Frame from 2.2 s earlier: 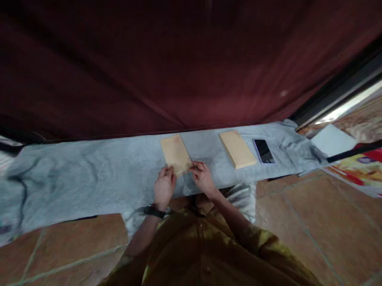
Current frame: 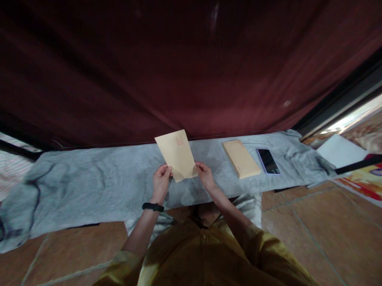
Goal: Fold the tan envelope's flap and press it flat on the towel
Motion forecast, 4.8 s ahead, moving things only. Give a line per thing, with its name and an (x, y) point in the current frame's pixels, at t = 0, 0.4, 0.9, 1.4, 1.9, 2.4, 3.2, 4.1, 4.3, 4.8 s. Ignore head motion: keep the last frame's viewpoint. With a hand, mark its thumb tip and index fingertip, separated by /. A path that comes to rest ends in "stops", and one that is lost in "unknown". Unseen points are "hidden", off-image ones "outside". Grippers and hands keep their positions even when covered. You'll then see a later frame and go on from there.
tan envelope with red stamp box: (177, 155) (180, 152) (181, 154) (183, 160) stops
left hand: (172, 166)/(172, 165) (173, 166)/(174, 164) (175, 166)/(176, 166) (180, 181)/(173, 168) (182, 184)/(181, 173) (183, 183)/(182, 175) (186, 181)/(188, 175) stops
right hand: (194, 166)/(192, 166) (197, 166)/(193, 165) (195, 165)/(192, 166) (197, 179)/(194, 171) (199, 186)/(192, 182) (198, 189)/(191, 183) stops

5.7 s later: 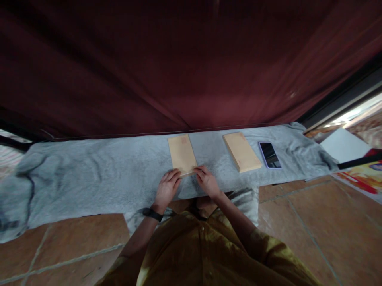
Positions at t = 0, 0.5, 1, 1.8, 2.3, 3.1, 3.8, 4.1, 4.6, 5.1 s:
left hand: (181, 180)/(183, 174) (179, 177)/(181, 174) (178, 178)/(181, 169) (190, 186)/(192, 176) (189, 186)/(191, 177) (186, 185)/(189, 174) (186, 185)/(183, 172) (184, 185)/(180, 173) (180, 187)/(178, 175) (174, 184)/(174, 174)
right hand: (198, 175)/(192, 171) (195, 172)/(193, 171) (195, 170)/(194, 170) (195, 171)/(194, 170) (189, 181)/(185, 174) (188, 181)/(185, 173) (196, 179)/(193, 170) (197, 178)/(195, 169) (180, 184)/(178, 175) (190, 181)/(187, 172)

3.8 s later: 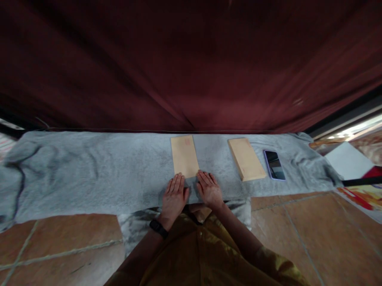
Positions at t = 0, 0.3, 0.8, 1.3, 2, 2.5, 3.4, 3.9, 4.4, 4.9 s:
left hand: (187, 190)/(186, 176) (185, 190)/(182, 177) (181, 191)/(179, 178) (175, 189)/(176, 178) (139, 182)/(140, 183) (96, 207)/(96, 212) (192, 192)/(186, 177) (185, 192)/(182, 177) (185, 193)/(182, 177) (189, 192)/(184, 176)
right hand: (198, 185)/(196, 174) (200, 184)/(198, 174) (181, 189)/(179, 178) (192, 187)/(189, 176) (192, 186)/(189, 176) (192, 187)/(189, 175) (197, 185)/(195, 173) (187, 186)/(184, 175) (186, 189)/(185, 176) (195, 185)/(196, 173)

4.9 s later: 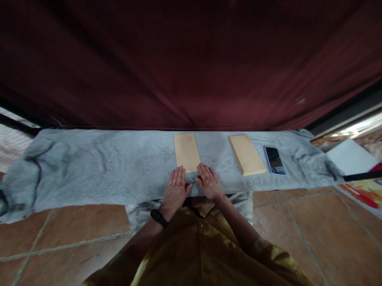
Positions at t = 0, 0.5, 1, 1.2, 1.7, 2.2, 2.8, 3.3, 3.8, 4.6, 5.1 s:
tan envelope with red stamp box: (187, 153) (187, 153) (186, 151) (187, 149) (175, 149) (177, 153) (182, 155) (182, 153) (183, 154) (182, 152) (188, 145)
left hand: (191, 185)/(187, 170) (196, 186)/(193, 172) (196, 185)/(192, 170) (194, 184)/(192, 169) (191, 171)/(193, 164) (187, 172)/(185, 166) (187, 175)/(185, 170) (186, 175)/(182, 169) (184, 176)/(181, 172) (185, 170)/(184, 164) (187, 170)/(183, 165)
right hand: (197, 179)/(198, 167) (201, 170)/(201, 164) (193, 167)/(195, 169) (194, 166)/(195, 170) (195, 170)/(190, 163) (196, 173)/(192, 163) (194, 170)/(196, 170) (193, 169)/(196, 172) (197, 169)/(199, 171) (196, 174)/(192, 162) (200, 163)/(196, 163)

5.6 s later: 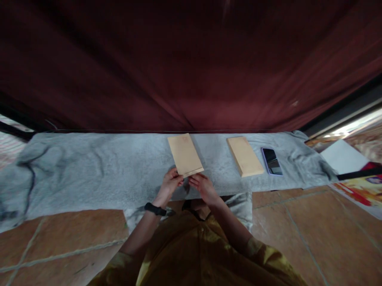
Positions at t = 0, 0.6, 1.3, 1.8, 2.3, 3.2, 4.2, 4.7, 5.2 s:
left hand: (186, 176)/(183, 172) (176, 176)/(175, 166) (184, 186)/(189, 175) (187, 186)/(188, 176) (180, 187)/(182, 175) (180, 186)/(180, 174) (190, 161)/(188, 150) (190, 154)/(188, 145) (184, 180)/(184, 169)
right hand: (193, 175)/(192, 176) (187, 187)/(183, 177) (190, 186)/(186, 175) (196, 184)/(192, 175) (186, 184)/(184, 173) (188, 186)/(189, 172) (190, 184)/(190, 171) stops

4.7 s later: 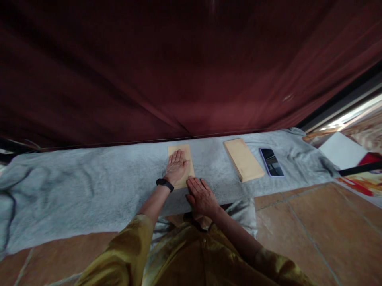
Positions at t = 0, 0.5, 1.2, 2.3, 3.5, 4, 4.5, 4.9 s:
tan envelope with red stamp box: (181, 165) (181, 166) (181, 166) (181, 166) (193, 158) (202, 163) (207, 167) (211, 167)
left hand: (186, 162)/(183, 153) (181, 193)/(181, 180) (181, 203)/(182, 189) (175, 200)/(175, 189) (190, 180)/(189, 180) (205, 186)/(201, 187) (207, 187)/(201, 181) (208, 185)/(202, 177)
right hand: (188, 197)/(187, 182) (189, 196)/(187, 183) (189, 197)/(186, 186) (181, 201)/(179, 189) (201, 177)/(198, 184) (212, 179)/(210, 183) (222, 181)/(221, 185) (224, 188)/(220, 181)

